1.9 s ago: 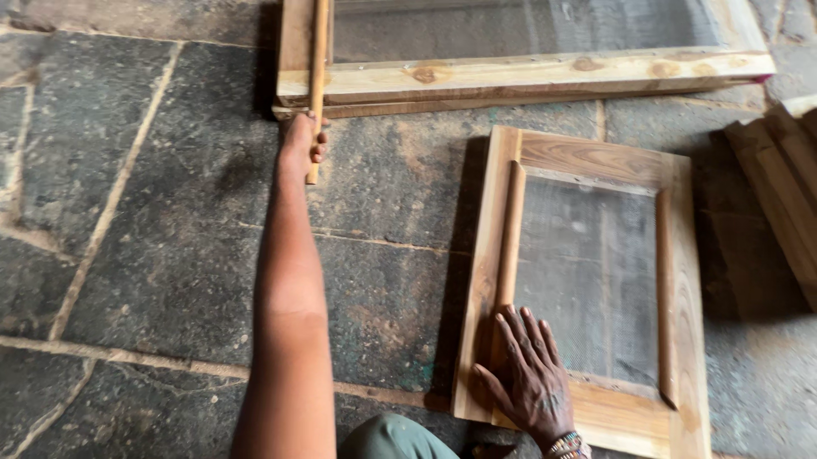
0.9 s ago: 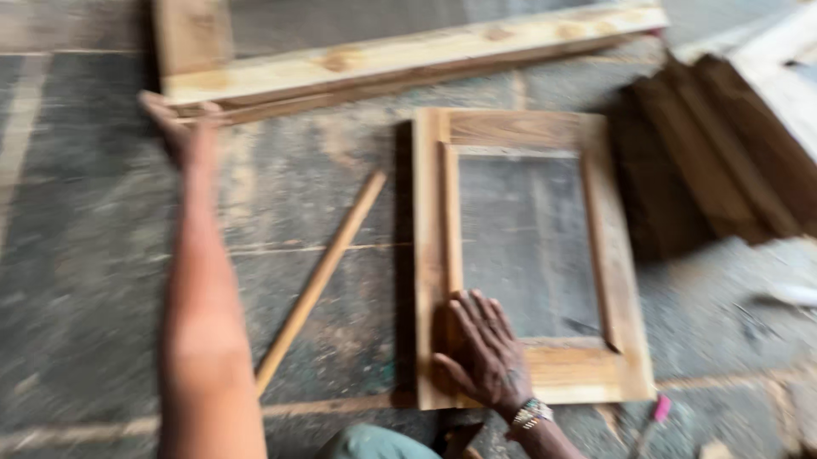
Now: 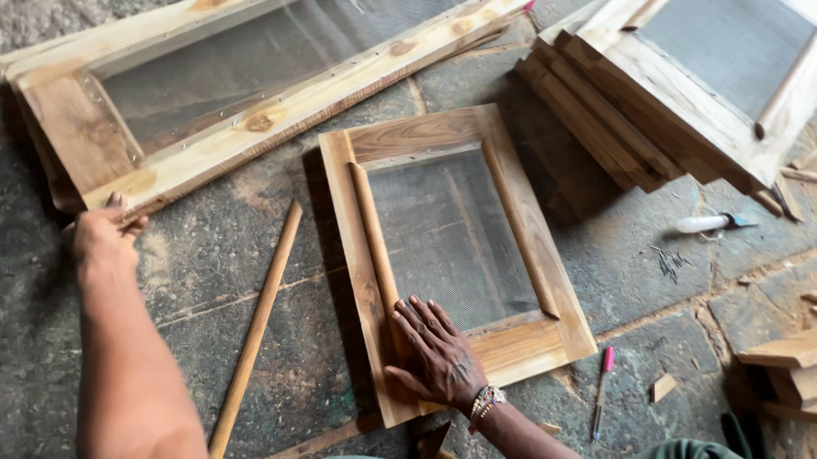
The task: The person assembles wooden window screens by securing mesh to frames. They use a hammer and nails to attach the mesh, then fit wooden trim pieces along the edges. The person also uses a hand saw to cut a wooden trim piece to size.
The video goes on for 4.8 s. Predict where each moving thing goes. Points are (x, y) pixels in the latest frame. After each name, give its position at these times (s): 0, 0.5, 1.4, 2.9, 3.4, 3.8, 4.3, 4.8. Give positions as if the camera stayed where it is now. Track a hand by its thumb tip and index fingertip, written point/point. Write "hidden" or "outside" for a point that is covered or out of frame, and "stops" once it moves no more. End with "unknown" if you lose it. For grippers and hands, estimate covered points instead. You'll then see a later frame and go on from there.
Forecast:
long wooden mesh screen frame: (262, 57) (329, 26) outside outside outside outside outside outside
left hand: (119, 189)/(120, 180) (120, 150)/(152, 141) (251, 77)/(224, 55) outside outside outside (245, 306)/(235, 305) outside
right hand: (387, 368)/(399, 307) (383, 358)/(394, 302) (447, 32)/(414, 46) outside outside outside outside outside

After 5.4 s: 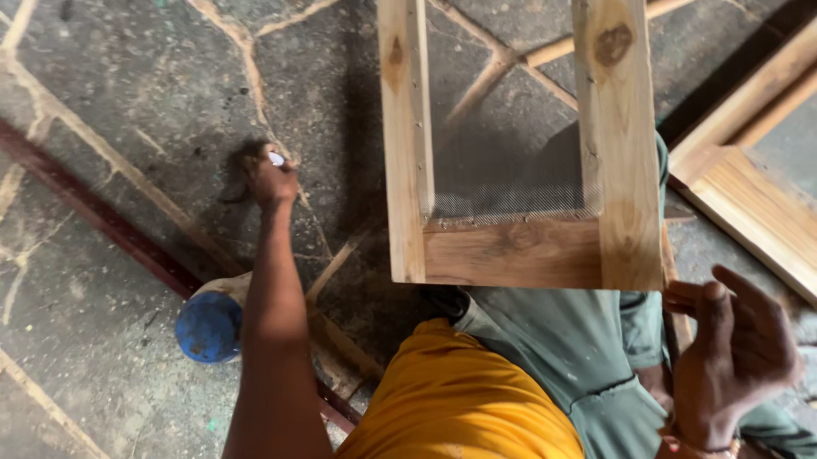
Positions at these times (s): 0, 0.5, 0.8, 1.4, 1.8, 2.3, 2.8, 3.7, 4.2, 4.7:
rounded wooden trim strip: (562, 47) (562, 47) (562, 47) (562, 47) (562, 47) outside outside (601, 134) (535, 219) (575, 204)
white and blue tape measure: (274, 159) (447, 251) (419, 225) (290, 178) (305, 181) (305, 181) (306, 179) (299, 182) stops
left hand: (289, 155)/(270, 139) (462, 257)/(476, 235) (430, 235)/(434, 215) (309, 163)/(259, 162) (316, 172)/(291, 174) (317, 172)/(295, 174) (318, 164)/(295, 170) (391, 200)/(390, 193) (422, 226)/(423, 223) (425, 229)/(421, 227)
right hand: (717, 284)/(714, 273) (484, 278)/(481, 253) (547, 226)/(543, 213) (645, 76)/(650, 54) (601, 72)/(603, 62) (629, 67)/(650, 56) (619, 69)/(674, 77) unknown

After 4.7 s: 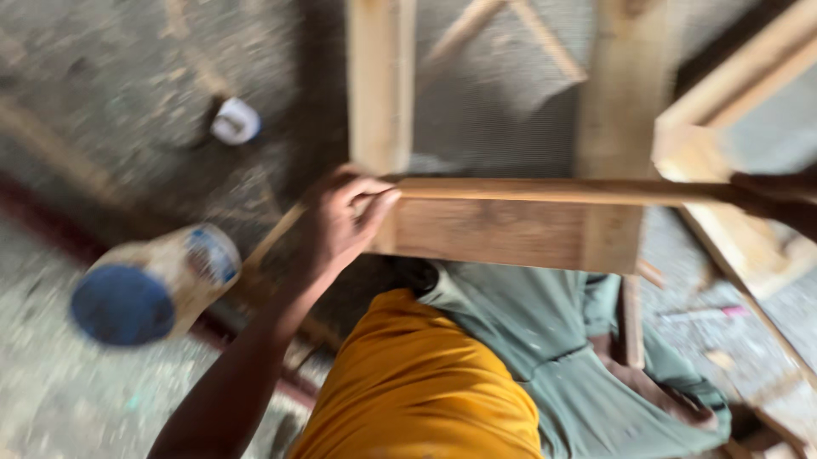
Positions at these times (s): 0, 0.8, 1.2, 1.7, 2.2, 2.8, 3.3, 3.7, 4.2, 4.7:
rounded wooden trim strip: (594, 191) (647, 183) (658, 184) (649, 186) (641, 186) (621, 197) (415, 198) (402, 193) (409, 187) (408, 188)
left hand: (394, 193)/(389, 190) (382, 194)/(373, 191) (379, 194)/(370, 191) (379, 193)/(370, 189) (379, 192)/(369, 190) (360, 177)/(346, 158) (330, 162)/(316, 152) (356, 187)/(345, 177) (363, 178)/(351, 170) (359, 183)/(348, 173)

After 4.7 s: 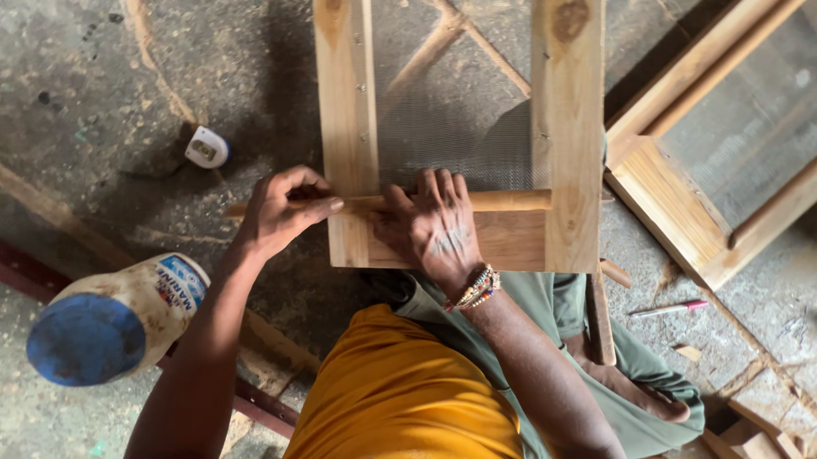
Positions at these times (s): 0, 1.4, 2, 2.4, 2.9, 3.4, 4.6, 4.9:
rounded wooden trim strip: (387, 204) (388, 200) (657, 78) (597, 169) (650, 191) (620, 152) (611, 261) (601, 276)
long wooden mesh screen frame: (453, 26) (453, 26) (453, 26) outside outside outside outside outside
left hand: (339, 204)/(327, 195) (336, 200)/(317, 184) (428, 278)/(451, 230) (391, 265)/(373, 228) (397, 245)/(404, 243) (320, 72)/(326, 69) outside outside
right hand: (373, 217)/(394, 196) (374, 215)/(397, 191) (627, 210)/(640, 212) (553, 245)/(559, 234) (569, 234)/(553, 228) (590, 188)/(577, 177) (572, 286)/(592, 275) (565, 292)/(589, 279)

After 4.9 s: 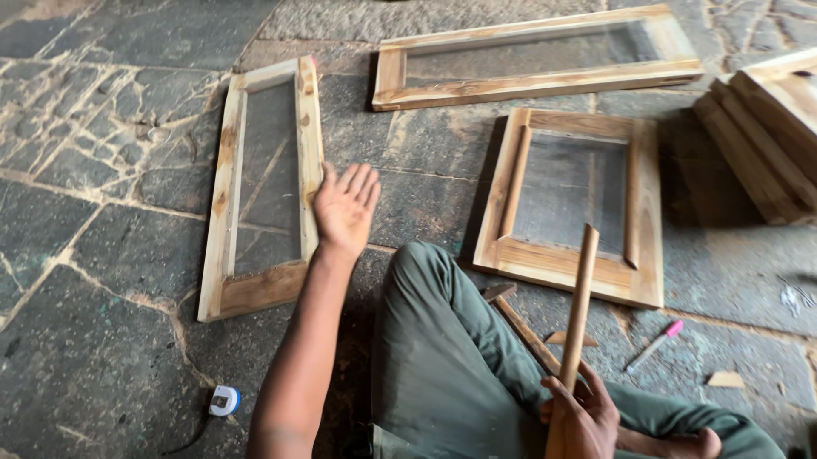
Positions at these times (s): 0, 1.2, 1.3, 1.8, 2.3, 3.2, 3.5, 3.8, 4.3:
rounded wooden trim strip: (573, 351) (630, 295) (627, 287) (619, 281) (619, 274) (624, 277) stops
left hand: (320, 165)/(354, 164) (497, 241)/(494, 233) (493, 246)/(492, 235) (497, 255)/(500, 244) (494, 251)/(495, 247) (486, 257)/(487, 246) stops
right hand: (554, 383)/(573, 361) (652, 311)/(649, 300) (650, 305)/(646, 293) (637, 303)/(636, 282) (636, 288)/(643, 275) (640, 290)/(642, 284) (642, 292)/(642, 284) (642, 292)/(642, 284) (648, 299)/(642, 286)

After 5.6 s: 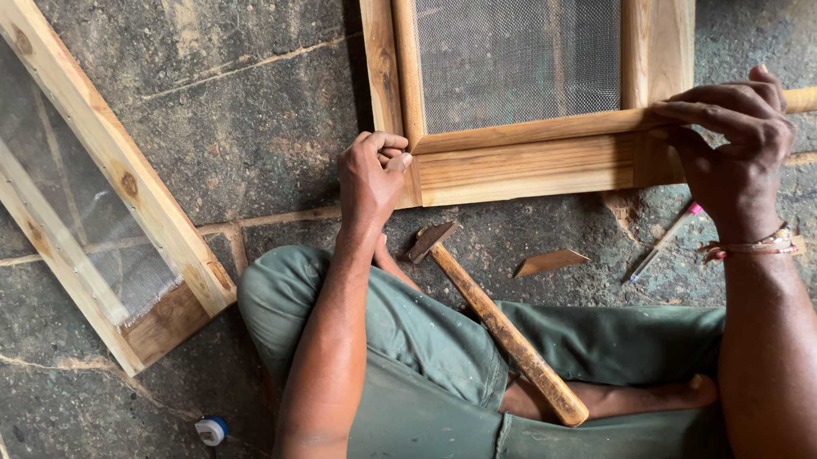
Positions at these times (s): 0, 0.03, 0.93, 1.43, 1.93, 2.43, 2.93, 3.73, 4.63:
rounded wooden trim strip: (628, 120) (628, 120) (629, 120) (629, 120) (632, 120) (611, 122) (629, 124) (562, 118) (543, 103)
pen with pink cap: (664, 241) (664, 241) (664, 241) (664, 241) (664, 241) (664, 241) (664, 241) (664, 241) (647, 218)
left hand: (408, 156)/(402, 145) (408, 156)/(402, 145) (409, 155)/(404, 149) (421, 145)/(405, 154) (422, 144)/(406, 155) (401, 130)/(398, 143) (397, 130)/(394, 132) (489, 99)/(489, 107) (497, 92)/(485, 98)
right hand: (677, 135)/(669, 127) (676, 136)/(669, 128) (671, 136)/(666, 125) (667, 137)/(663, 124) (627, 129)/(625, 122) (536, 133)/(531, 139) (555, 155)/(531, 145) (475, 152)/(478, 141) (657, 197)/(660, 196)

